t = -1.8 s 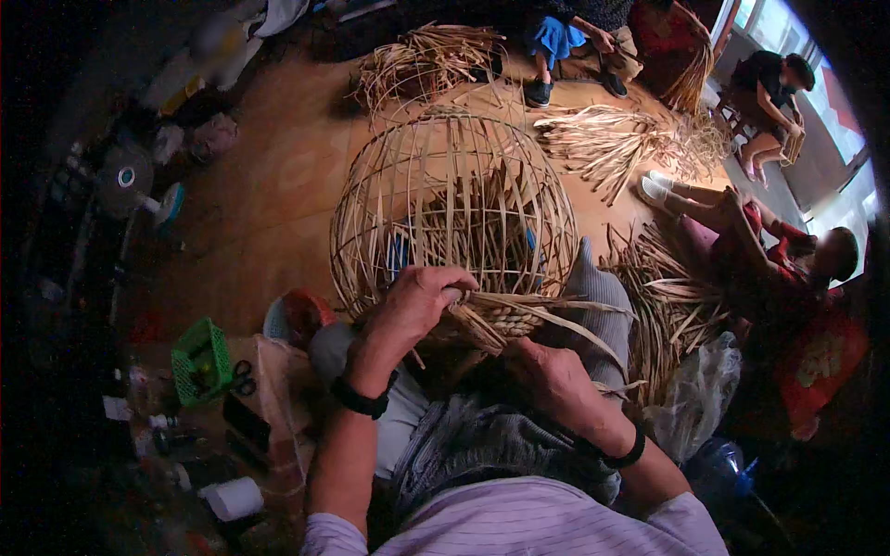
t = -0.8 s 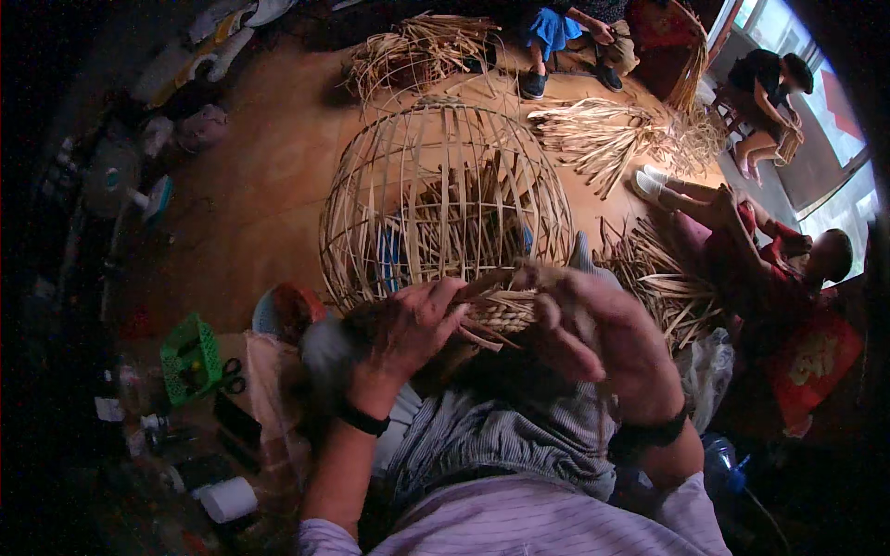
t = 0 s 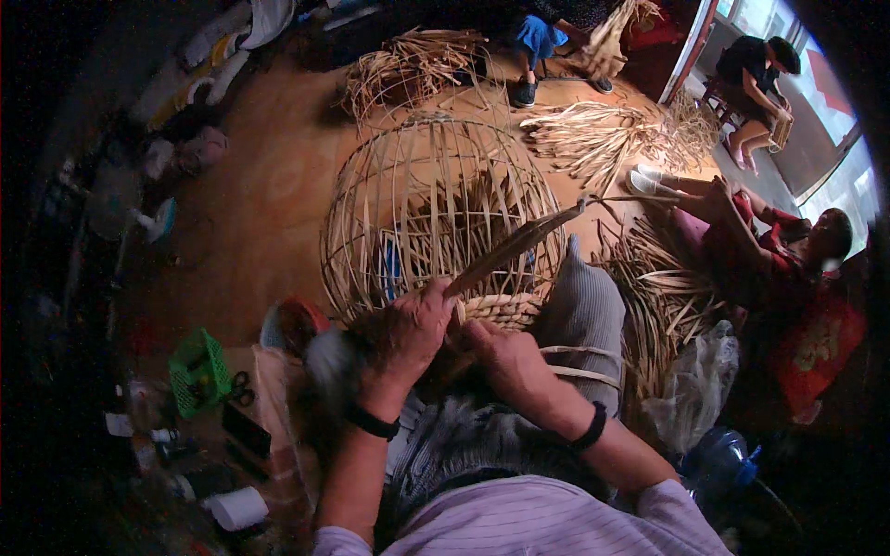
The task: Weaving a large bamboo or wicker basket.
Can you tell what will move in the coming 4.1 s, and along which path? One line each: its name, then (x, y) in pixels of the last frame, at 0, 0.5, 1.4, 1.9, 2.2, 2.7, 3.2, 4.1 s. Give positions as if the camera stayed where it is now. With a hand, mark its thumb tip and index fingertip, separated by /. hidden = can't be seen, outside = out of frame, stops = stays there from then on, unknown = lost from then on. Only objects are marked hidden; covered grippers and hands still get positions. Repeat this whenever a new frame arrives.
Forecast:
bunch of long flat weaving strips: (526, 239) (515, 244) (481, 235) (498, 241) (506, 277) (497, 231) (485, 248) (494, 252)
left hand: (450, 302)/(443, 283) (439, 298)/(444, 290) (437, 335)/(443, 299) (455, 319)/(464, 291) (442, 328)/(458, 297) (446, 333)/(453, 301) (443, 318)/(442, 285) (446, 298)/(443, 289)
right hand: (476, 347)/(475, 330) (460, 295)/(463, 287) (463, 290)/(463, 284) (472, 295)/(467, 277) (470, 302)/(463, 282) (464, 291)/(461, 272) (467, 301)/(466, 285) (476, 309)/(465, 281)

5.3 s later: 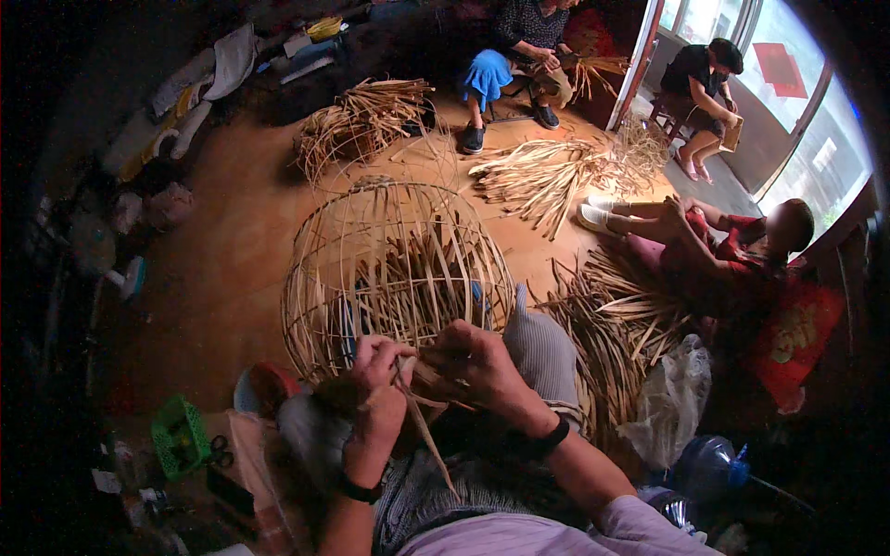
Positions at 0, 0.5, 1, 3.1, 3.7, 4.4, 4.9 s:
bunch of long flat weaving strips: (414, 396) (374, 356) (373, 358) (505, 361) (518, 358) (511, 330) (463, 360)
left hand: (407, 362)/(405, 353) (271, 368)/(278, 364) (262, 392)/(274, 390) (425, 349)/(412, 356) (412, 354)/(412, 346) (407, 362)/(411, 340) (410, 360)/(411, 349)
right hand: (434, 365)/(441, 352) (460, 329)/(469, 322) (504, 379)/(509, 367) (592, 344)/(561, 360) (436, 370)/(434, 348) (442, 364)/(436, 345) (477, 377)/(482, 356)

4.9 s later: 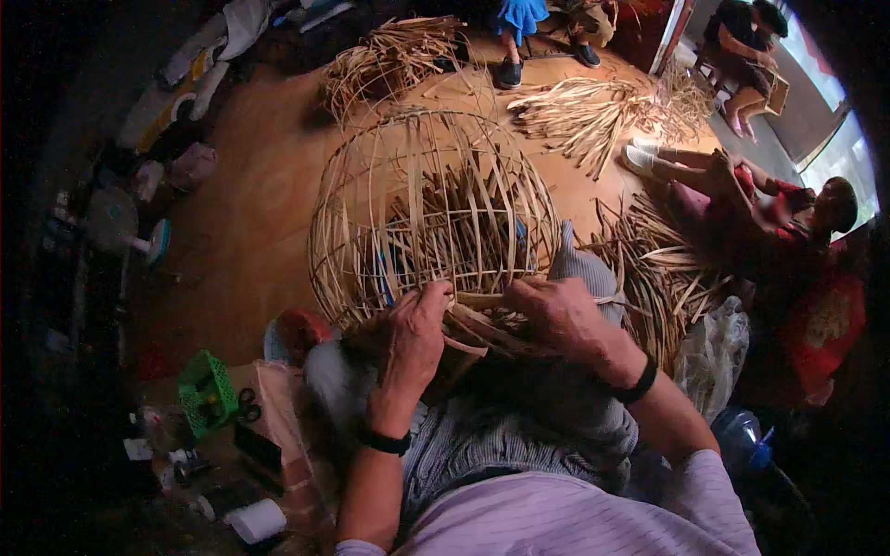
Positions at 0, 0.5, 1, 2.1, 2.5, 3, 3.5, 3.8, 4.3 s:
bunch of long flat weaving strips: (501, 302) (522, 299) (515, 306) (511, 249) (495, 195) (476, 200) (473, 228) (483, 242) (462, 221)
left hand: (442, 302)/(444, 290) (434, 303)/(439, 287) (448, 325)/(462, 288) (466, 298)/(460, 275) (463, 291)/(457, 275) (459, 289)/(457, 282) (464, 287)/(447, 283) stops
right hand: (516, 321)/(521, 299) (580, 314)/(577, 294) (525, 350)/(523, 334) (502, 241)/(494, 255) (476, 239)/(476, 235) (470, 243)/(473, 236) (483, 260)/(487, 232) (493, 261)/(503, 245) (497, 273)/(507, 259)

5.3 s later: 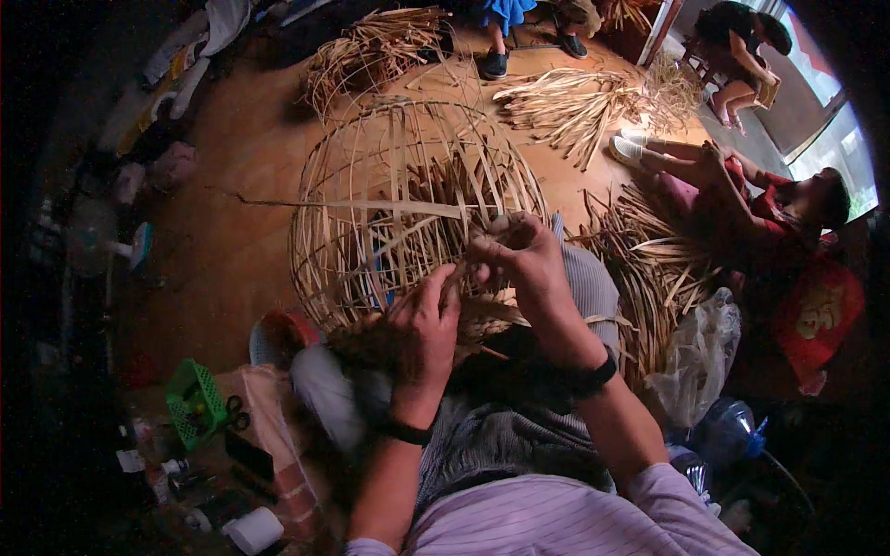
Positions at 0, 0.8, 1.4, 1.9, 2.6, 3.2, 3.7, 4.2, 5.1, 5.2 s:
bunch of long flat weaving strips: (452, 215) (462, 269) (468, 249) (463, 272) (493, 306) (494, 310) (542, 321) (512, 303) (519, 310) (522, 316)
left hand: (452, 286)/(448, 265) (453, 312)/(450, 283) (454, 290)/(451, 278) (453, 285)/(447, 276) (464, 290)/(449, 279) (453, 288)/(444, 279) (457, 286)/(448, 274) (454, 302)/(448, 275) (462, 297)/(444, 297) (462, 298)/(444, 294)
right hand: (477, 241)/(488, 233) (485, 318)/(501, 308) (477, 280)/(485, 266) (475, 325)/(475, 320) (509, 353)/(505, 340) (501, 349)/(514, 344) (663, 337)/(641, 339) (497, 320)/(495, 282) (509, 310)/(506, 296) (506, 321)/(503, 307)

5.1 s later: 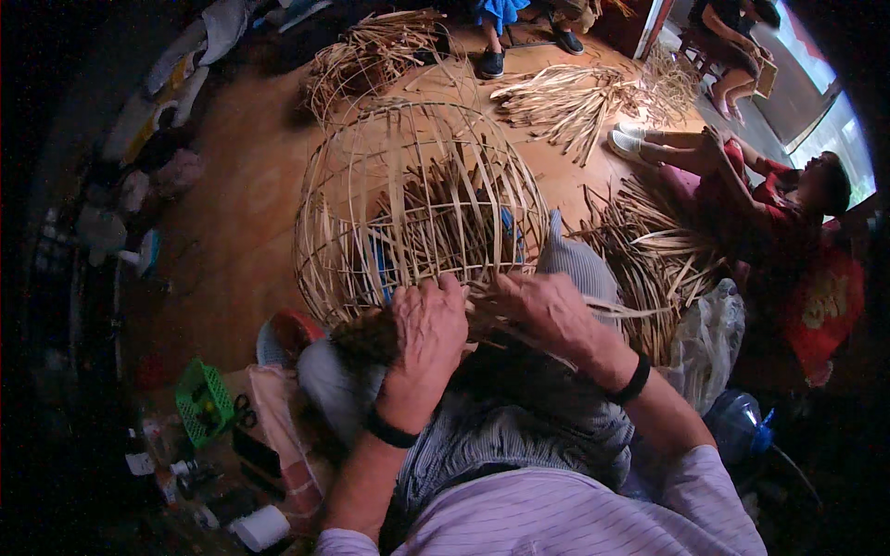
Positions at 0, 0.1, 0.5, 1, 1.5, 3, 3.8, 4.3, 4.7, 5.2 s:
large round wicker basket frame: (421, 228) (422, 227) (424, 226) (416, 233) (408, 234) stops
bunch of long flat weaving strips: (517, 303) (521, 309) (526, 310) (495, 311) (488, 308) (479, 314) (461, 347) (475, 298) (496, 301) (466, 331)
left hand: (461, 292)/(444, 293) (461, 293)/(443, 289) (455, 296)/(448, 276) (451, 302)/(450, 273) (458, 293)/(456, 271) (466, 281)/(456, 288) (387, 292)/(395, 288) (349, 311)/(357, 290) (361, 330)/(360, 295) (398, 331)/(408, 289)
right hand: (507, 304)/(504, 289) (505, 315)/(502, 301) (492, 307)/(486, 269) (471, 308)/(479, 284) (482, 309)/(482, 277) (479, 305)/(485, 307) (455, 330)/(423, 283) (582, 308)/(571, 290) (593, 301)/(595, 280) (487, 384)/(490, 370)

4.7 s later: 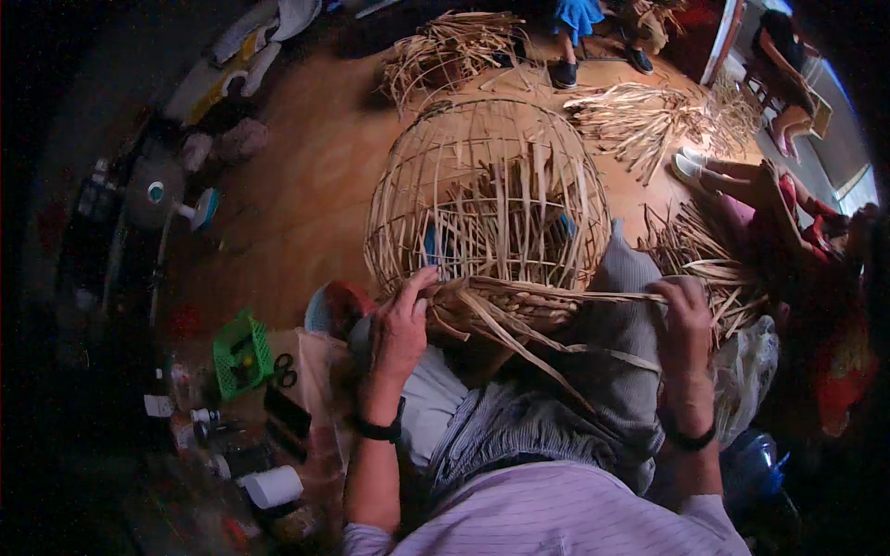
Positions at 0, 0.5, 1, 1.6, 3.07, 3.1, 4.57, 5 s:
bunch of long flat weaving strips: (556, 296) (527, 318) (567, 246) (504, 177) (515, 262) (516, 261) (555, 287) (566, 287)
left hand: (425, 304)/(430, 271) (461, 311)/(478, 271) (481, 286)/(480, 272) (480, 292)/(479, 249) (482, 274)/(477, 251) (477, 276)/(472, 253) (462, 293)/(495, 265) (468, 280)/(481, 261)
right hand: (645, 309)/(649, 288) (539, 371)/(543, 360) (599, 303)/(583, 293) (495, 183)/(492, 182) (554, 315)/(561, 300) (554, 310)/(561, 295) (653, 276)/(622, 271) (673, 278)/(633, 280)

